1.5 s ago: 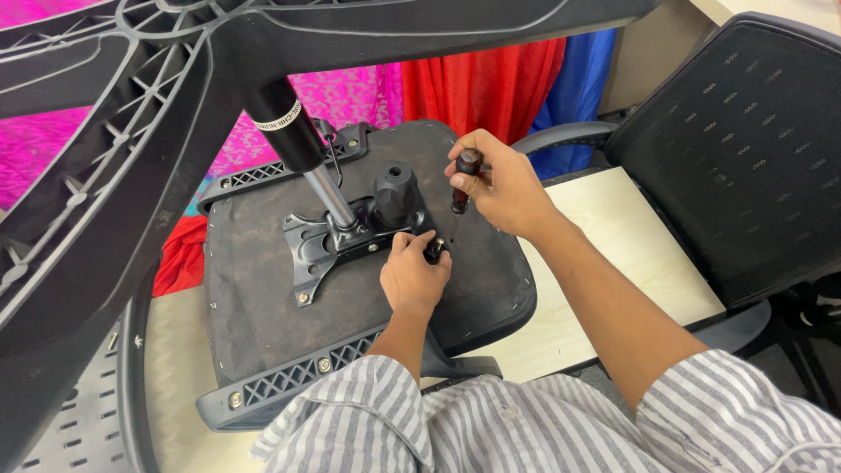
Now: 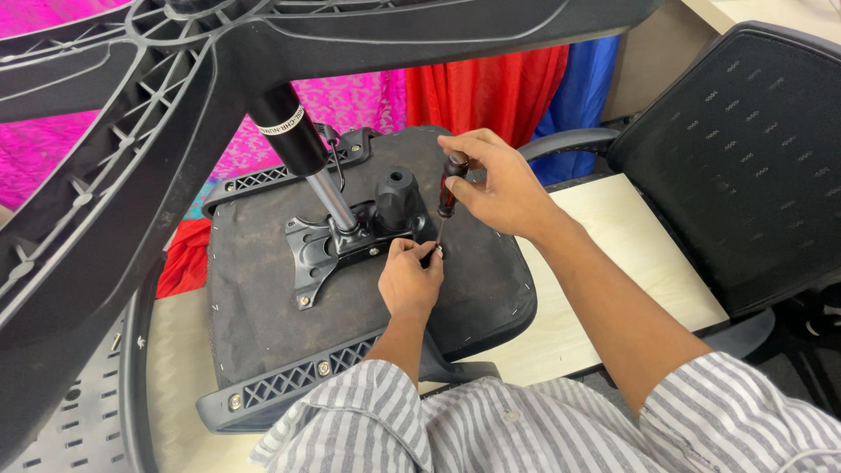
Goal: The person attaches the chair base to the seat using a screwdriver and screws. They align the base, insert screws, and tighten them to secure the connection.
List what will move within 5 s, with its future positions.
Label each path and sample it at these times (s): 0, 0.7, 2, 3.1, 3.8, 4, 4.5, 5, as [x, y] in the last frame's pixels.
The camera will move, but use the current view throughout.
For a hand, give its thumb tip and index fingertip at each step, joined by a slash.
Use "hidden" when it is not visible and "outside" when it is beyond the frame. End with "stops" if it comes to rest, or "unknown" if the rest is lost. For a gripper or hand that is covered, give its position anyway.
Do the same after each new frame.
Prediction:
screwdriver with dark red handle: [448, 196] [447, 205] [430, 205] [430, 203] [432, 201] [432, 206] [435, 207] [444, 204]
right hand: [450, 184]/[437, 140] [432, 198]/[450, 166] [424, 189]/[423, 164] [433, 185]/[426, 162] [436, 181]/[429, 159] [426, 185]/[439, 147] [411, 186]/[431, 153] [427, 190]/[434, 157]

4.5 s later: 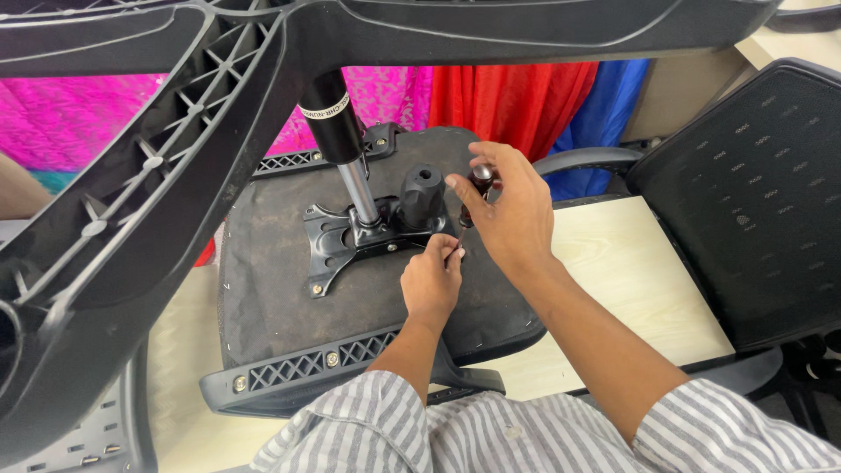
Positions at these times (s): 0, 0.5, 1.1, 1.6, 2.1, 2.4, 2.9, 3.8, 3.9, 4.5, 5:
left hand: [461, 250]/[453, 247] [457, 251]/[455, 246] [455, 250]/[461, 245] [456, 251]/[459, 245] [465, 248]/[457, 251] [462, 248]/[459, 248] [457, 246]/[463, 246] [463, 252]/[451, 247] [459, 252]/[448, 243] [451, 253]/[444, 236] [465, 259]/[444, 227]
right hand: [450, 180]/[474, 149] [464, 186]/[476, 154] [474, 206]/[469, 164] [452, 205]/[451, 155] [465, 186]/[465, 143] [454, 189]/[464, 146] [458, 193]/[461, 164] [438, 184]/[458, 155] [438, 185]/[449, 160] [449, 189]/[456, 156] [451, 191]/[472, 132]

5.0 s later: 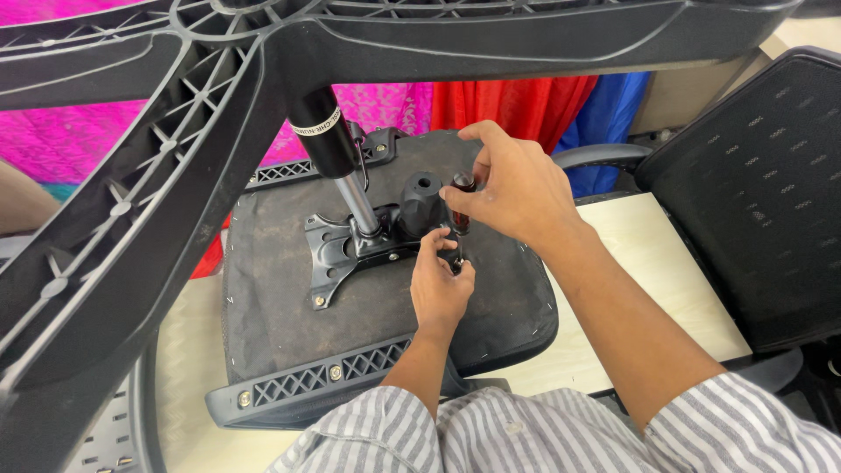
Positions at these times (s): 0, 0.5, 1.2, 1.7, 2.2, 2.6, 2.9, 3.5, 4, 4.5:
screwdriver with dark red handle: [460, 217] [466, 217] [471, 219] [465, 213] [460, 208] [459, 214] [455, 208] [462, 214] [449, 232] [344, 285]
left hand: [468, 265]/[446, 233] [464, 258]/[448, 241] [462, 265]/[449, 235] [465, 259]/[446, 235] [457, 260]/[444, 229] [471, 257]/[442, 226] [458, 255]/[439, 222] [464, 253]/[442, 223] [455, 261]/[434, 220] [305, 312]/[294, 313]
right hand: [450, 199]/[471, 137] [450, 193]/[474, 184] [450, 215]/[448, 179] [445, 201]/[450, 190] [457, 208]/[445, 167] [439, 206]/[467, 186] [443, 216]/[460, 196] [451, 212]/[472, 206] [431, 235]/[441, 230] [339, 263]/[344, 249]

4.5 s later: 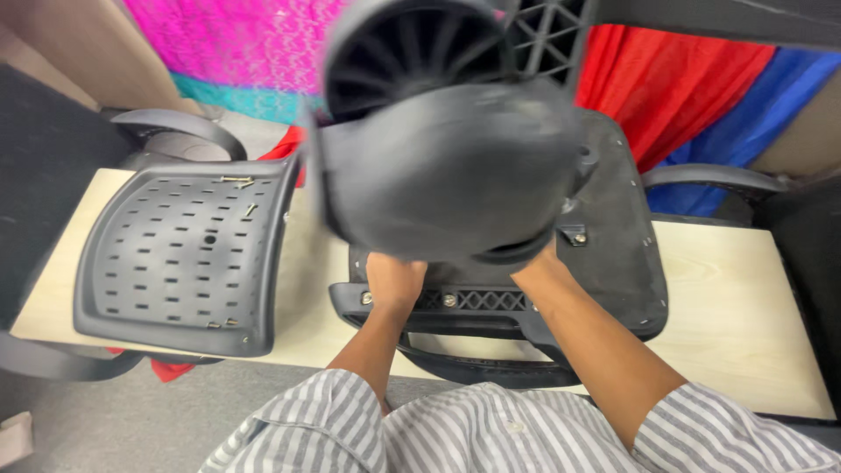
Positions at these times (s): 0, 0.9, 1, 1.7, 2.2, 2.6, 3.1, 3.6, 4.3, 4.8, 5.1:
screwdriver with dark red handle: [472, 225] [292, 259] [284, 264] [286, 276] [289, 266] [305, 229] [414, 212] [497, 215] [622, 218] [656, 205] [637, 192]
small silver screw: [231, 322] [231, 322] [231, 322] [248, 329] [230, 328] [242, 238] [369, 199] [454, 188] [585, 203] [624, 187] [608, 186]
left hand: [415, 242]/[406, 240] [233, 330]/[218, 317] [237, 329]/[225, 316] [249, 331]/[247, 327] [233, 326]/[232, 325] [247, 241]/[244, 237] [369, 204]/[368, 196] [455, 199]/[455, 184] [584, 211]/[579, 197] [604, 232]/[596, 219] [564, 227]/[562, 222]
right hand: [478, 202]/[484, 192] [288, 277]/[270, 267] [278, 282]/[268, 275] [287, 284]/[274, 281] [286, 274]/[275, 268] [277, 231]/[292, 230] [385, 198]/[390, 203] [460, 189]/[466, 194] [583, 198]/[584, 202] [619, 189]/[617, 182] [604, 188]/[600, 181]

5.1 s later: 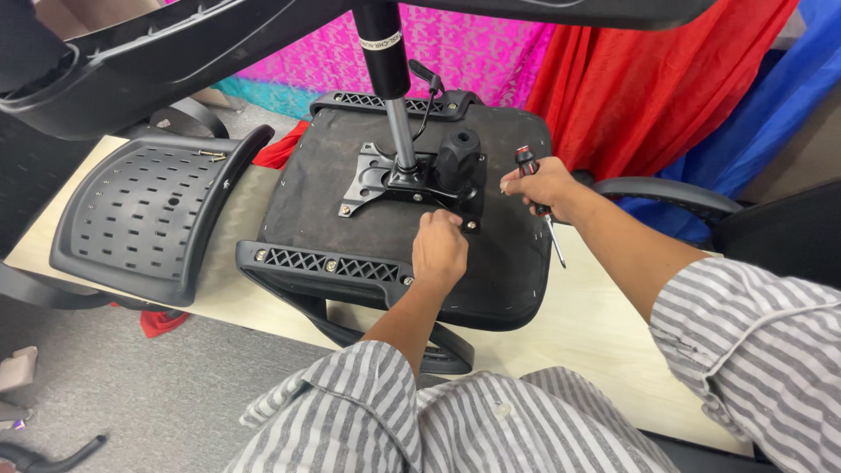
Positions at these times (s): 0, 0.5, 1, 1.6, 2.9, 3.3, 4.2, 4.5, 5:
screwdriver with dark red handle: [539, 198] [527, 191] [530, 186] [527, 179] [515, 158] [518, 156] [493, 144] [486, 143] [482, 140]
small silver screw: [505, 189] [497, 185] [499, 172] [500, 166] [481, 157] stops
black five-legged chair base: [302, 16] [302, 16] [302, 16] outside outside stops
left hand: [453, 225]/[456, 221] [459, 216]/[445, 237] [458, 224]/[447, 238] [442, 39]/[477, 66] [438, 162]/[446, 168] [431, 209]/[430, 226] [452, 212]/[441, 239] stops
right hand: [506, 191]/[505, 185] [496, 187]/[495, 182] [498, 176]/[499, 170] [497, 168]/[497, 163] [484, 162]/[480, 156] [490, 157]/[484, 152] [491, 160]/[485, 152] [482, 159]/[479, 154] [480, 158]/[480, 155]

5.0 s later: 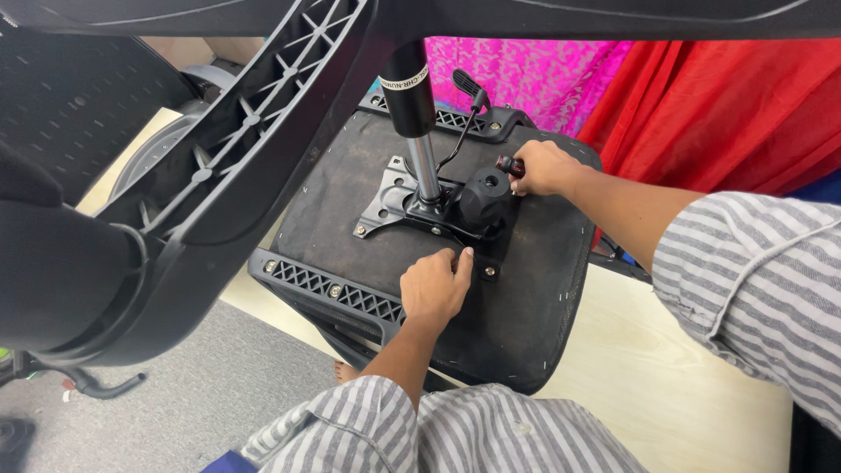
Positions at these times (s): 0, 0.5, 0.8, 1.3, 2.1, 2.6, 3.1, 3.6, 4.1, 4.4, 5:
screwdriver with dark red handle: [520, 169] [520, 174] [527, 161] [553, 141] [544, 126] [538, 131] [532, 129] stops
left hand: [469, 250]/[454, 276] [468, 247]/[456, 271] [463, 248]/[456, 267] [462, 252]/[456, 267] [463, 254]/[458, 269] [461, 255]/[457, 271] [459, 254]/[456, 268] [462, 251]/[458, 266] stops
right hand: [515, 189]/[517, 184] [519, 191]/[525, 183] [511, 168]/[538, 163] [542, 136]/[568, 66] [542, 117]/[553, 65] [531, 117]/[549, 68] [527, 114]/[538, 80] [532, 106]/[546, 85] [531, 107]/[539, 80] [526, 106]/[533, 89] [528, 108]/[536, 92]

